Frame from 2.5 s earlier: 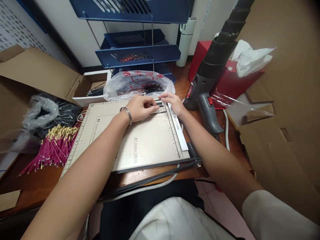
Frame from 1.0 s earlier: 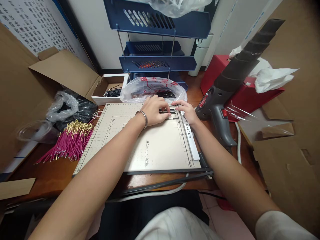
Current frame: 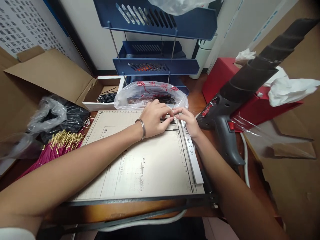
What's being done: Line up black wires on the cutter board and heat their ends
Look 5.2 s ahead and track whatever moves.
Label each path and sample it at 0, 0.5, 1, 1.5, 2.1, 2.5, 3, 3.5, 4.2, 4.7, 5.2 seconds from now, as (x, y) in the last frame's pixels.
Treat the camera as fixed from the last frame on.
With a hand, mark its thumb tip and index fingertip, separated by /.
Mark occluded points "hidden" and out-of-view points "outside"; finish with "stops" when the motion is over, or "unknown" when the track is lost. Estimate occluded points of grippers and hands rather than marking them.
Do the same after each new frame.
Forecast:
left hand: (173, 118)/(170, 119) (168, 121)/(165, 115) (167, 120)/(161, 122) (168, 124)/(165, 125) (165, 123)/(164, 125) (166, 116)/(163, 119) (167, 115)/(164, 117) (167, 116)/(164, 117) (168, 116)/(164, 118) (168, 116)/(164, 117) (166, 112)/(164, 114)
right hand: (175, 116)/(174, 114) (176, 116)/(174, 106) stops

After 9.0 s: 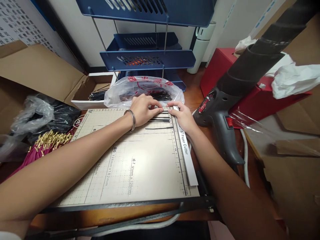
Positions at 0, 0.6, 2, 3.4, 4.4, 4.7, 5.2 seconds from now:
left hand: (163, 109)/(161, 111) (163, 111)/(161, 113) (164, 113)/(162, 114) stops

